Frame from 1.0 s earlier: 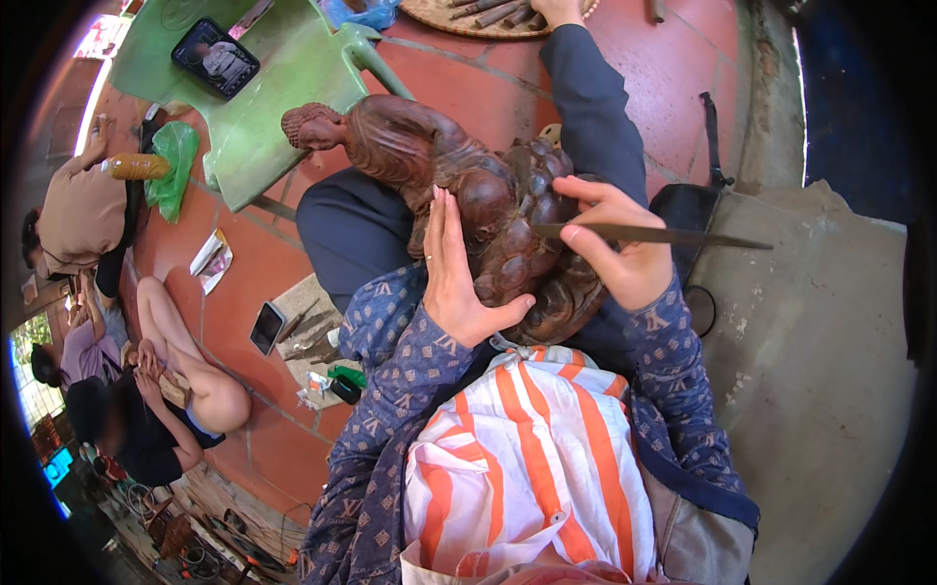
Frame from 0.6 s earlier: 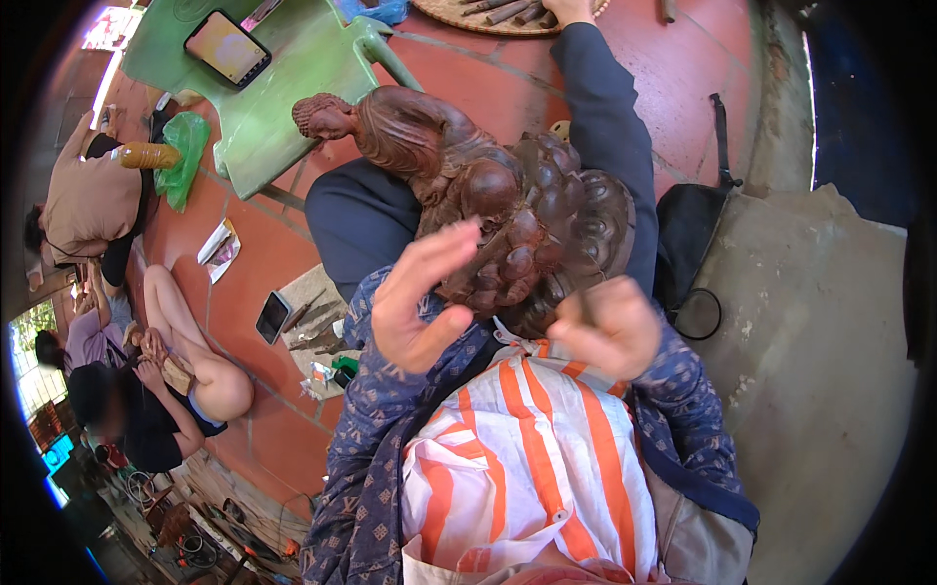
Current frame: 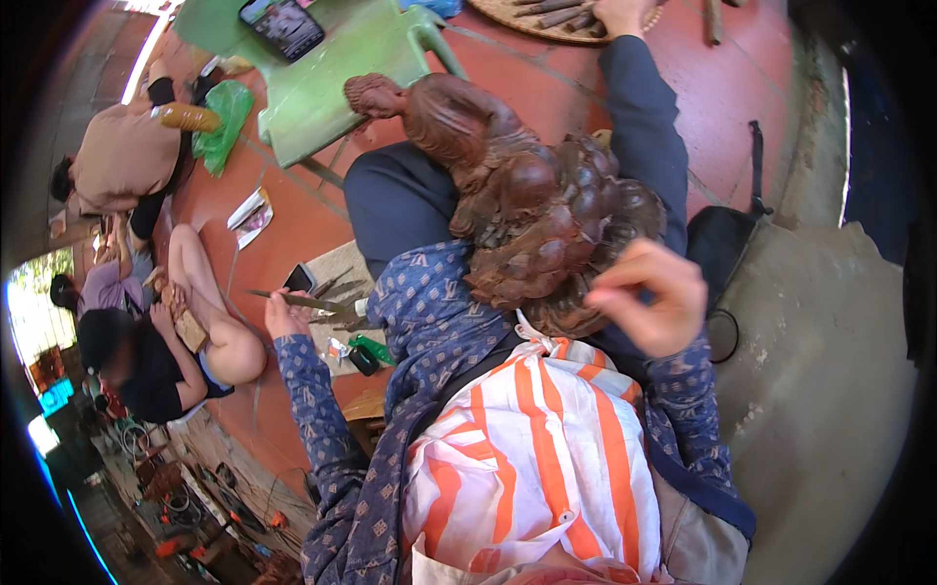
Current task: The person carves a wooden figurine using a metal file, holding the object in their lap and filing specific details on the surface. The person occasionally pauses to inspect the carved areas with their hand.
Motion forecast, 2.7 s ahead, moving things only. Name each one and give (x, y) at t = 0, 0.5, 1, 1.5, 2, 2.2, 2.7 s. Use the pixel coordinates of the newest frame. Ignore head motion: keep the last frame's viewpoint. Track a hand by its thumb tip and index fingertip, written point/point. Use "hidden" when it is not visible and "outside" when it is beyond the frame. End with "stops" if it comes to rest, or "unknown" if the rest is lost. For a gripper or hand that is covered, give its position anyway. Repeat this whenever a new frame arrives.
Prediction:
flat metal file: (300, 300) (328, 336) (335, 333) (340, 326) stops
dark wooden Buddha figurine: (515, 197) (554, 182) (557, 184) stops
left hand: (275, 294)/(285, 290) (352, 322)/(341, 322) (347, 320)/(336, 323) (343, 333)/(337, 341) (362, 306)/(351, 324) (357, 308)/(346, 326) (354, 294)/(347, 312)
right hand: (605, 286)/(607, 279) (692, 187)/(686, 189) stops

